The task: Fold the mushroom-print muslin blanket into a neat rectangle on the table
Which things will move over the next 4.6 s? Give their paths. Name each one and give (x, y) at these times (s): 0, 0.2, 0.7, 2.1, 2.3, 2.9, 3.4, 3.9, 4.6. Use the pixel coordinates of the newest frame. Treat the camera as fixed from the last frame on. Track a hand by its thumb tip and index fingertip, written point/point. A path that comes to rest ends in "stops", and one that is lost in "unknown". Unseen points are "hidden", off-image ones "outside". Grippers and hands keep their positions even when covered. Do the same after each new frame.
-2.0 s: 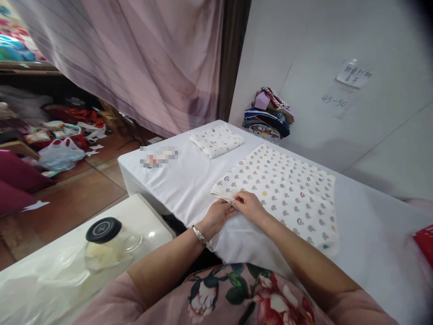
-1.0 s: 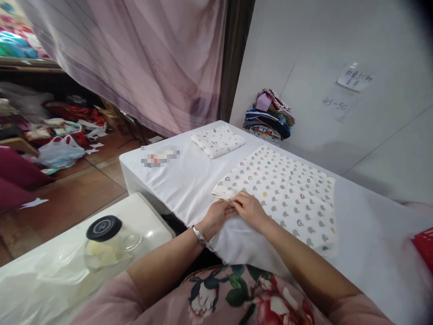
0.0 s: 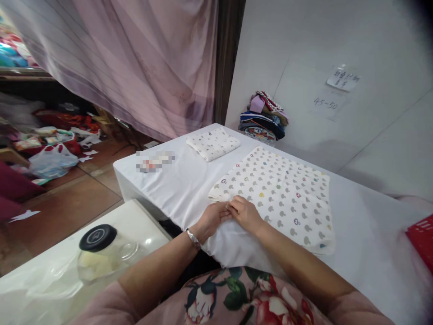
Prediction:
mushroom-print muslin blanket: (279, 194) (280, 193) (281, 192) (279, 194) (279, 194) (278, 194) (277, 194) (275, 195) (270, 191)
left hand: (229, 203)/(230, 205) (230, 199)/(227, 203) (227, 201)/(224, 200) (207, 191)/(209, 184) (208, 192)/(212, 185) (205, 198)/(211, 195) (204, 193)/(207, 192) (198, 196)/(201, 195) (214, 197)/(215, 196)
right hand: (230, 207)/(229, 212) (230, 211)/(226, 209) (231, 199)/(225, 199) (226, 204)/(218, 201) (226, 205)/(218, 200) (226, 205)/(218, 201) (226, 205)/(218, 200) (218, 208)/(213, 208) unknown

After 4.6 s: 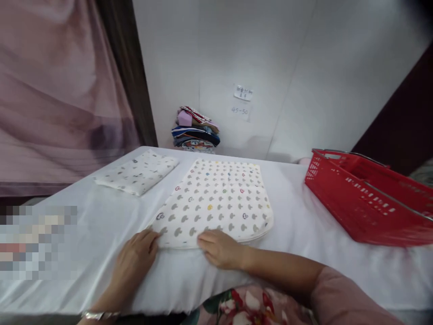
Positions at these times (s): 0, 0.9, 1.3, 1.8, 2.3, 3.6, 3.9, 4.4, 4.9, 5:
left hand: (156, 241)/(160, 237) (174, 221)/(175, 217) (181, 223)/(180, 214) (193, 195)/(187, 188) (204, 179)/(200, 173) (209, 171)/(205, 167) (208, 177)/(205, 172) stops

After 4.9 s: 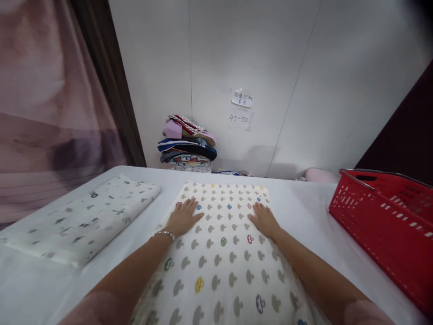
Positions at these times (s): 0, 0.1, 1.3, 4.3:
mushroom-print muslin blanket: (221, 242) (222, 241) (213, 278) (231, 273)
left hand: (202, 213)/(198, 202) (200, 215)/(197, 204) outside outside
right hand: (249, 215)/(253, 205) (253, 217)/(256, 208) outside outside

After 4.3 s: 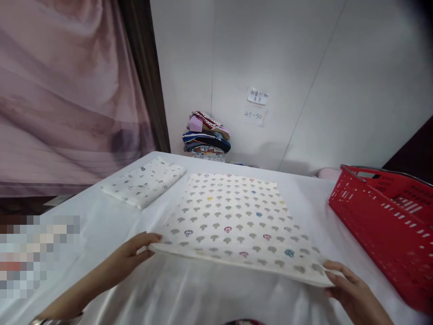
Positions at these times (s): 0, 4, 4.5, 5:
mushroom-print muslin blanket: (233, 218) (234, 207) stops
left hand: (157, 249)/(164, 246) (195, 180)/(191, 182) (212, 183)/(207, 178) (215, 180)/(212, 180)
right hand: (327, 274)/(325, 268) (279, 192)/(281, 190) (258, 190)/(255, 185) (248, 190)/(247, 185)

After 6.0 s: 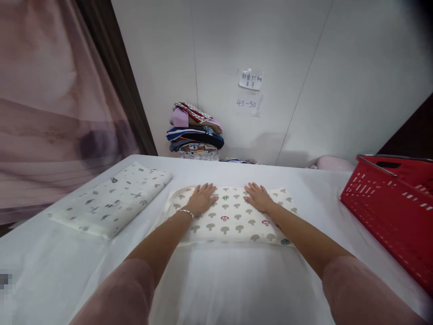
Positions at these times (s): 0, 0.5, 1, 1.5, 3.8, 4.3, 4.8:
mushroom-print muslin blanket: (231, 214) (233, 216) (233, 216) (229, 214) (217, 230) (215, 227) (227, 232)
left hand: (217, 198)/(216, 188) (204, 207)/(202, 196) (195, 204)/(188, 193) (201, 198)/(195, 187) unknown
right hand: (245, 198)/(245, 188) (247, 210)/(246, 200) (243, 219)/(242, 206) (239, 209)/(239, 198) (300, 236)/(295, 236) (289, 212)/(287, 210) (289, 218)/(289, 210)

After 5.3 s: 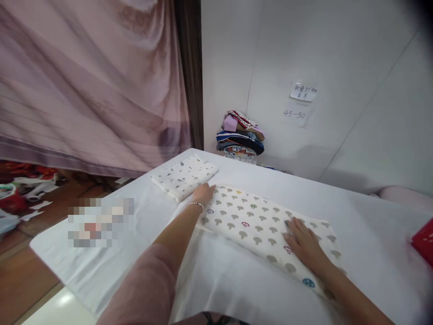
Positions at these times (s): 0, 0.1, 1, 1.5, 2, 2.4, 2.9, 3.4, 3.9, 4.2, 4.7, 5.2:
mushroom-print muslin blanket: (260, 227) (260, 227) (257, 228) (257, 227) (258, 228) (257, 227) (253, 223) (243, 224) (239, 227) (239, 227) (257, 233) (279, 229)
left hand: (214, 186)/(208, 190) (213, 186)/(209, 189) (231, 191)/(232, 185) (228, 184)/(225, 185) (227, 184)/(224, 184) (220, 182)/(218, 183) (220, 185)/(209, 187) unknown
right hand: (287, 235)/(286, 222) (288, 233)/(288, 219) (268, 218)/(269, 206) (269, 218)/(270, 206) (270, 218)/(270, 207) (264, 213)/(265, 201) (261, 212)/(262, 202) (255, 213)/(254, 201) (240, 219)/(242, 205) (241, 212)/(246, 200) (262, 207)/(253, 199) (319, 228)/(299, 224)

